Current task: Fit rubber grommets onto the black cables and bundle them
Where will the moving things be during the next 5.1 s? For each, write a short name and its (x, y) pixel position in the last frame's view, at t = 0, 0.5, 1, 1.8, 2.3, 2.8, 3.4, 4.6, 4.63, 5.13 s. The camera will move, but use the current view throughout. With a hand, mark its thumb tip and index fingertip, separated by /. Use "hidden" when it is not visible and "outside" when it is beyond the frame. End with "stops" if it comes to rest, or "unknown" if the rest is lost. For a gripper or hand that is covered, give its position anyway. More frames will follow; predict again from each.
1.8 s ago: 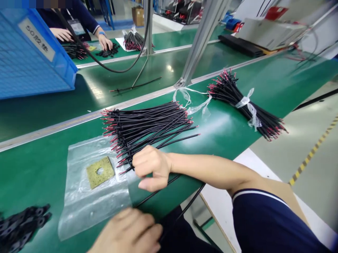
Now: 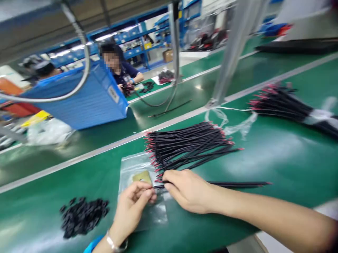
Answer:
black cable with red wire tips: (214, 183) (177, 189) (176, 195) (201, 181) (202, 184) (204, 182) (197, 182) (195, 184) (194, 184) (202, 160)
black cable with red wire tips: (215, 186) (176, 192) (176, 197) (200, 184) (201, 187) (203, 185) (197, 185) (198, 189) (198, 189) (204, 165)
black rubber grommet: hidden hidden (84, 207) (119, 196) (146, 188) (146, 189) (153, 199) (159, 199) (159, 199) (167, 168)
left hand: (152, 192)/(150, 191) (115, 192)/(118, 182) (81, 205)/(87, 201) (147, 193)/(153, 181) (144, 185)/(142, 182) (145, 188)/(142, 187) (157, 205)/(152, 196) (155, 205)/(154, 189) (154, 205)/(153, 188) (126, 183)/(127, 180)
right hand: (167, 186)/(166, 188) (167, 193)/(166, 194) (170, 198)/(167, 198) (166, 184)/(165, 186) (166, 186)/(164, 190) (167, 186)/(164, 189) (167, 198)/(162, 202) (163, 197)/(161, 203) (163, 197)/(161, 203) (174, 166)/(171, 166)

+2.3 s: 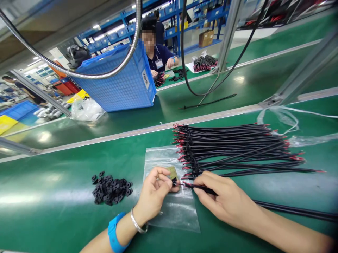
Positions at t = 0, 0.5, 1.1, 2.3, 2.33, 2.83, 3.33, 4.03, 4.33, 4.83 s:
black cable with red wire tips: (259, 203) (260, 201) (251, 198) (247, 200) (246, 200) (259, 172) (255, 166) hidden hidden hidden
black cable with red wire tips: (259, 207) (259, 205) (252, 203) (254, 208) (254, 208) (268, 180) (261, 172) (249, 202) (252, 200) (258, 197)
black rubber grommet: (174, 182) (174, 183) (181, 196) (188, 198) (188, 198) (201, 168) (194, 165) hidden hidden hidden
black rubber grommet: hidden hidden hidden hidden hidden hidden (120, 177) (161, 182) (165, 180) (163, 185)
left hand: (173, 179)/(169, 175) (175, 183)/(169, 180) (188, 206)/(180, 192) (183, 203)/(183, 186) (182, 202)/(182, 185) (153, 171)/(153, 168) (119, 177)/(120, 174) (164, 185)/(156, 181) (166, 182)/(166, 175) (165, 185)/(164, 181)
right hand: (198, 188)/(195, 191) (200, 188)/(195, 190) (202, 202)/(193, 203) (195, 199)/(190, 204) (195, 199)/(190, 203) (212, 168)/(205, 167) (209, 161)/(198, 155) (193, 200)/(186, 194) (194, 198)/(190, 198) (200, 192)/(197, 193)

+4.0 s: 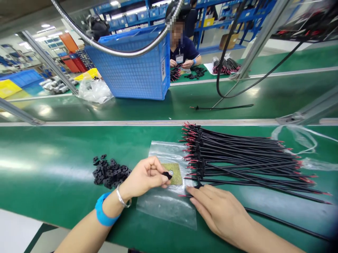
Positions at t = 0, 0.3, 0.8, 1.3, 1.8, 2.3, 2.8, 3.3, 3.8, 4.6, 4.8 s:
black cable with red wire tips: (256, 212) (257, 211) (265, 209) (271, 211) (270, 212) (267, 210) (255, 207) (267, 237) (263, 231) (251, 211) (275, 182)
black rubber grommet: (167, 175) (170, 174) (168, 179) (173, 176) (179, 179) (182, 181) (185, 193) (191, 204) (191, 203) (191, 193) (210, 162)
left hand: (171, 179)/(162, 174) (173, 176)/(171, 170) (171, 180)/(169, 176) (173, 176)/(171, 175) (178, 182)/(178, 184) (185, 187)/(175, 182) (193, 208)/(186, 191) (197, 211)/(197, 199) (198, 213)/(197, 198) (185, 196)/(189, 183) (180, 186)/(182, 178)
right hand: (195, 199)/(187, 191) (195, 197)/(190, 196) (203, 192)/(198, 193) (207, 191)/(203, 195) (207, 191)/(201, 187) (207, 190)/(202, 191) (205, 203)/(197, 202) (201, 206)/(199, 217) (200, 205)/(197, 214) (206, 200)/(196, 192) (229, 172)/(219, 165)

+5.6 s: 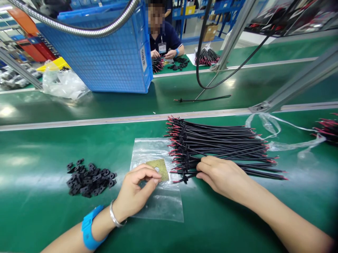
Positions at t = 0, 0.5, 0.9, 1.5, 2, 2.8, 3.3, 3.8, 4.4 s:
bundle of black cables: (219, 148) (219, 148) (219, 148) (217, 148) (223, 155) (235, 162) (245, 153) (307, 131) (271, 122)
left hand: (157, 179)/(161, 179) (156, 179)/(161, 179) (156, 179)/(159, 179) (162, 190)/(169, 192) (232, 186)/(219, 183) (249, 167)/(236, 165) (250, 143)/(242, 146) outside/(336, 114) (320, 138)/(302, 114)
right hand: (200, 172)/(204, 175) (204, 170)/(208, 173) (202, 168)/(204, 160) (210, 167)/(199, 140) (226, 176)/(206, 129) (216, 155)/(220, 149) (227, 157)/(227, 148) (263, 149)/(278, 107) (246, 147)/(244, 122)

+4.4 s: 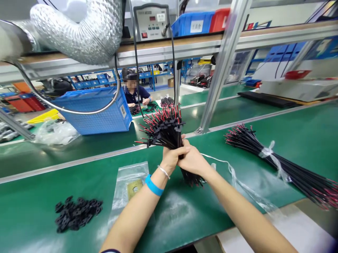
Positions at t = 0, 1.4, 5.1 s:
bundle of black cables: (177, 144) (186, 179) (188, 172)
white plastic tie strip: (231, 171) (215, 172) (191, 169)
left hand: (189, 148)/(186, 139) (192, 177)/(197, 159) (193, 185)/(206, 173)
right hand: (176, 158)/(173, 145) (207, 155)/(210, 162) (191, 166)/(191, 167)

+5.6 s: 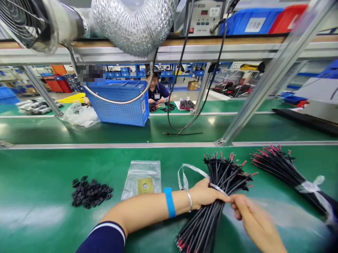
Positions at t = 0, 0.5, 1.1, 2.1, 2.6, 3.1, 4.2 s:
bundle of black cables: (214, 199) (211, 206) (207, 207) (229, 204) (209, 203) (207, 200) (207, 200)
white plastic tie strip: (217, 188) (222, 195) (226, 212) (231, 196) (215, 180) (209, 185) (213, 195)
left hand: (232, 198)/(227, 193) (222, 182)/(221, 179) (227, 216)/(226, 212) (220, 173)/(227, 187) (216, 174)/(216, 181) unknown
right hand: (236, 198)/(229, 203) (234, 200)/(228, 201) (234, 220)/(225, 209) unknown

